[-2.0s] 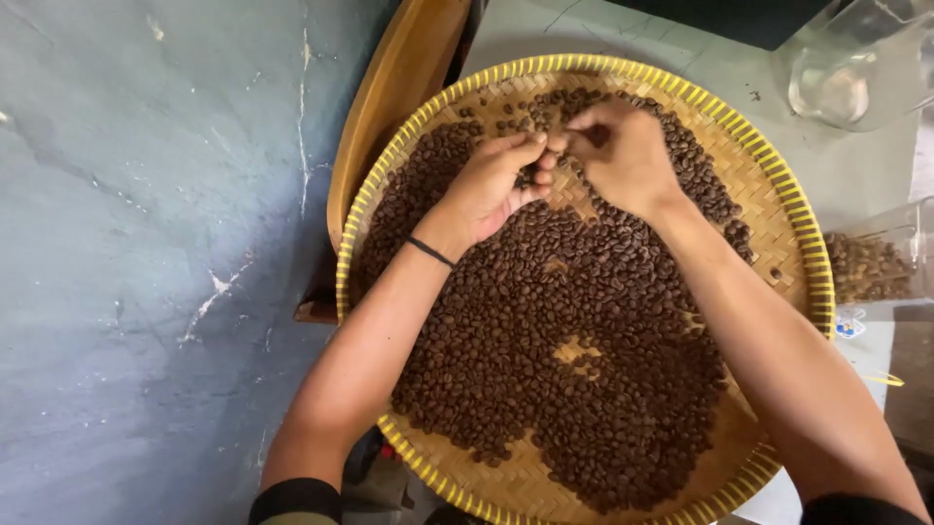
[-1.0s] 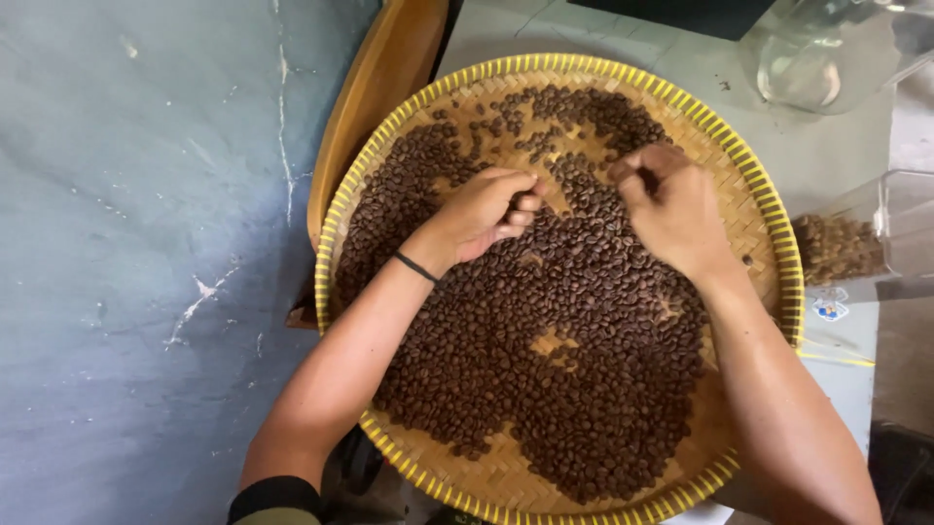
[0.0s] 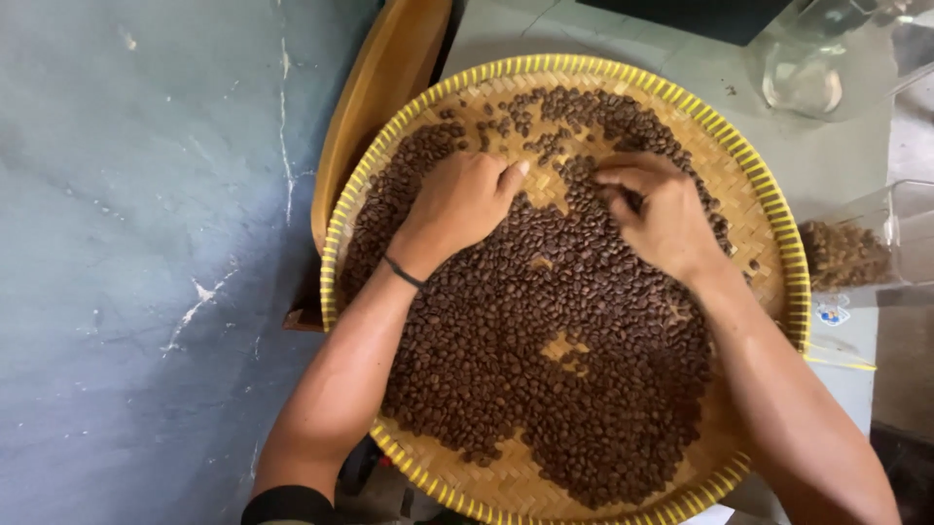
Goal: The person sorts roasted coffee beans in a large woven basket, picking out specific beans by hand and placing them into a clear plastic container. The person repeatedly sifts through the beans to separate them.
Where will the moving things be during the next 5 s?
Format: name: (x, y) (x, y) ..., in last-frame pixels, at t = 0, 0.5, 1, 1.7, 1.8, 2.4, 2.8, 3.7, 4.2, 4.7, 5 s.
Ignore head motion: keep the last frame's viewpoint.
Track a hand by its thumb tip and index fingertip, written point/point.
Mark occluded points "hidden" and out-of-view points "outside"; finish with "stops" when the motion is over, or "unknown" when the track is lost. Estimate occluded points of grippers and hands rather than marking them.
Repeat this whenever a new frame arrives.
handful of pale coffee beans: hidden hidden hidden (545, 218) (547, 220) (528, 205) hidden hidden hidden hidden hidden
left hand: (522, 174)/(490, 204) (512, 187)/(485, 212) (497, 162)/(483, 201) (550, 151)/(583, 195) (552, 158)/(583, 199) (538, 158)/(565, 181) (492, 127)/(471, 168) (487, 152)/(504, 169) (495, 147)/(505, 163) (512, 150)/(519, 168) (521, 154)/(528, 180)
right hand: (604, 199)/(590, 184) (570, 133)/(555, 120) (555, 138)/(559, 132) (562, 207)/(562, 196) (567, 214)/(568, 202) (725, 135)/(681, 158) (671, 176)/(650, 157) (695, 170)/(686, 158) (714, 156)/(703, 150) (676, 166)/(669, 151) (645, 158)/(635, 142)

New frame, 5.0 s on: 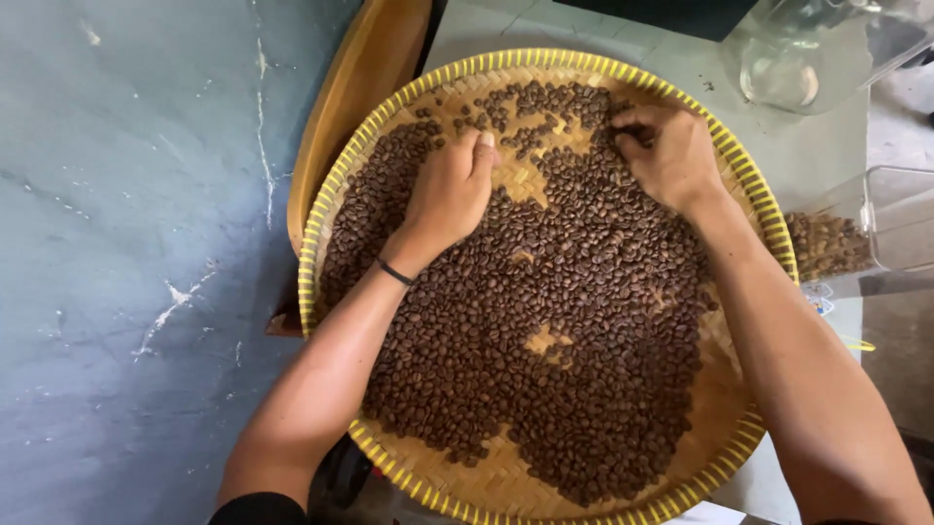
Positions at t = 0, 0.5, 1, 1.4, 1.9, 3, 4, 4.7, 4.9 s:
handful of pale coffee beans: hidden hidden (531, 233) (543, 254) hidden hidden hidden hidden hidden
left hand: (491, 139)/(501, 167) (495, 147)/(503, 173) (548, 171)/(567, 214) (572, 196)/(569, 238) (540, 163)/(512, 210) (502, 156)/(461, 200) (512, 171)/(478, 215) (530, 192)/(494, 232) (529, 194)/(492, 235)
right hand: (620, 144)/(609, 129) (602, 145)/(597, 134) (556, 236)/(548, 226) (557, 253)/(556, 245) (596, 288)/(603, 286) (633, 267)/(609, 259) (641, 255)/(625, 245) stops

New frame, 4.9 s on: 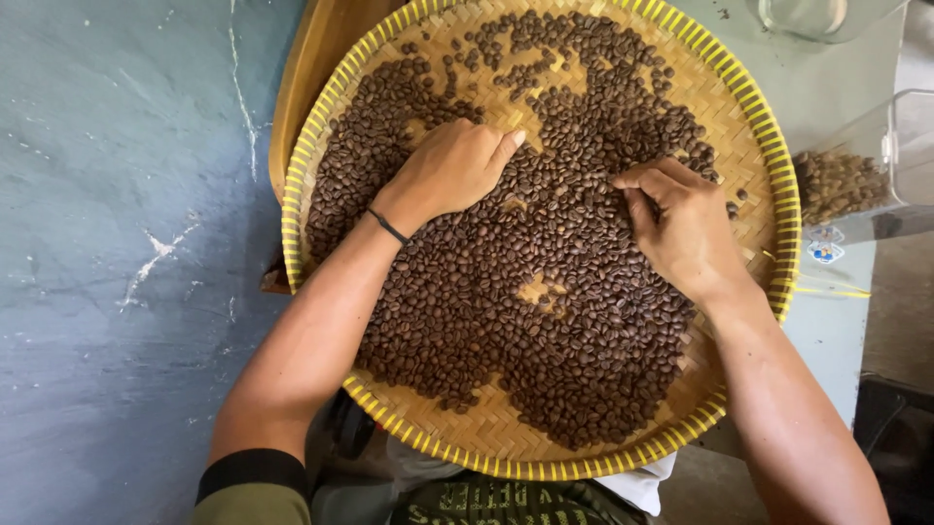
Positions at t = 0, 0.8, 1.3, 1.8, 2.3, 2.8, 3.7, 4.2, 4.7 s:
handful of pale coffee beans: hidden hidden (630, 195) (665, 220) (667, 235) (719, 252) hidden hidden hidden
left hand: (517, 135)/(478, 181) (550, 79)/(511, 152) (615, 120)/(660, 150) (703, 184)/(740, 133) (767, 233)/(795, 157) (805, 159)/(790, 130) (915, 166)/(933, 127) (719, 127)/(732, 88) (539, 217)/(529, 168)
right hand: (627, 194)/(611, 188) (724, 142)/(683, 132) (695, 167)/(659, 174) (699, 174)/(641, 157) (706, 184)/(658, 175) (732, 207)/(697, 208) outside/(922, 159) outside (700, 207)/(687, 157)

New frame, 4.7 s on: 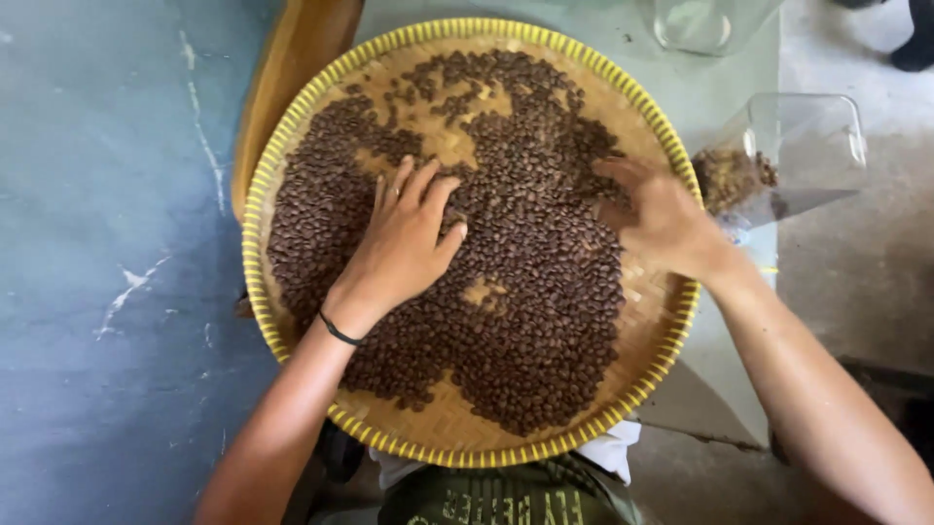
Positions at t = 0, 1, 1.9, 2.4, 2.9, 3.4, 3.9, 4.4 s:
left hand: (465, 225)/(456, 184) (452, 309)/(456, 268) (441, 271)/(441, 247) (479, 183)/(481, 178) (472, 177)/(479, 171) (468, 150)/(474, 142) (435, 124)/(439, 129) (438, 140)/(443, 136)
right hand: (601, 206)/(588, 164) (512, 282)/(492, 267) (503, 175)/(490, 163) (498, 179)/(488, 170) (492, 179)/(490, 169) (480, 148)/(489, 147) (484, 172)/(476, 166) (479, 170)/(477, 159)

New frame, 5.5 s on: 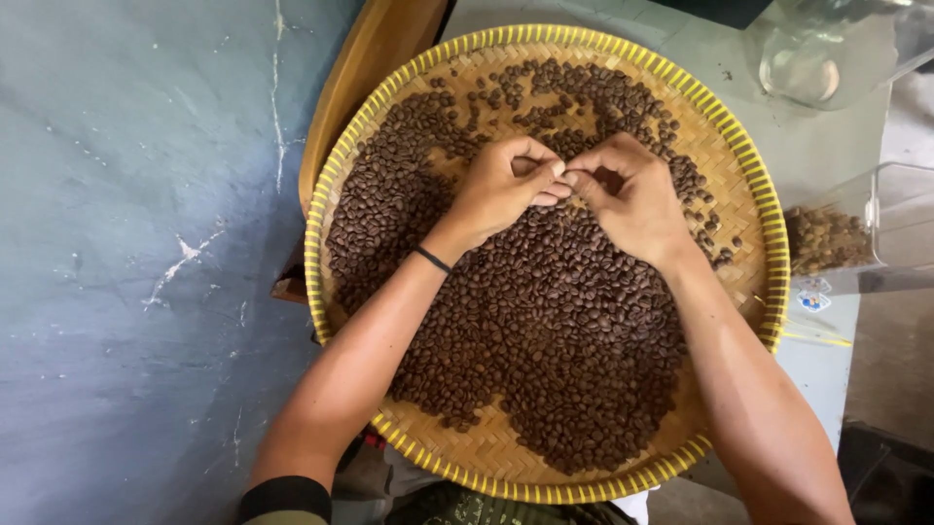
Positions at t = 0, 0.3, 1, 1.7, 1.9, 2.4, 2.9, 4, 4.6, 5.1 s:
pile of roasted coffee beans: (528, 274) (528, 274) (531, 278) (532, 283) (533, 282) (531, 284) (533, 281) (523, 287) (513, 291) (526, 285)
left hand: (566, 164)/(563, 161) (561, 174)/(558, 172) (475, 97)/(486, 109) (476, 108)/(496, 109) (481, 110)/(499, 114) (505, 122)/(524, 132) (512, 114)/(525, 130) (440, 94)/(445, 116) (440, 89)/(440, 103) (494, 125)/(482, 132)
right hand: (571, 176)/(566, 172) (561, 189)/(565, 184) (580, 201)/(573, 179) (612, 181)/(596, 178) (631, 176)/(618, 165) (599, 196)/(589, 177) (598, 201)/(586, 196) (540, 214)/(554, 163) (453, 206)/(473, 133) (469, 165)/(481, 112)

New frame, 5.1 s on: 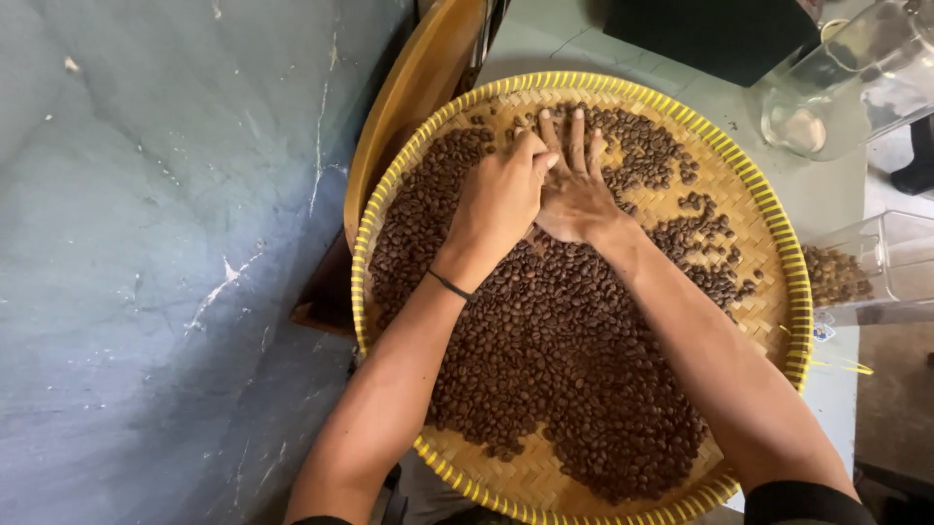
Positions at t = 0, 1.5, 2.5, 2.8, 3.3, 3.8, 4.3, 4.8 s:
left hand: (556, 160)/(540, 166) (569, 215)/(557, 211) (562, 208)/(559, 208) (559, 210)/(558, 210) (560, 214)/(559, 213) (561, 211)/(562, 211) (570, 214)/(562, 214) (589, 173)/(592, 188)
right hand: (514, 196)/(524, 147) (644, 125)/(644, 110) (610, 121)/(608, 108) (613, 129)/(612, 122) (617, 125)/(626, 117) (614, 124)/(621, 116) (611, 127)/(623, 118) (626, 167)/(630, 166)

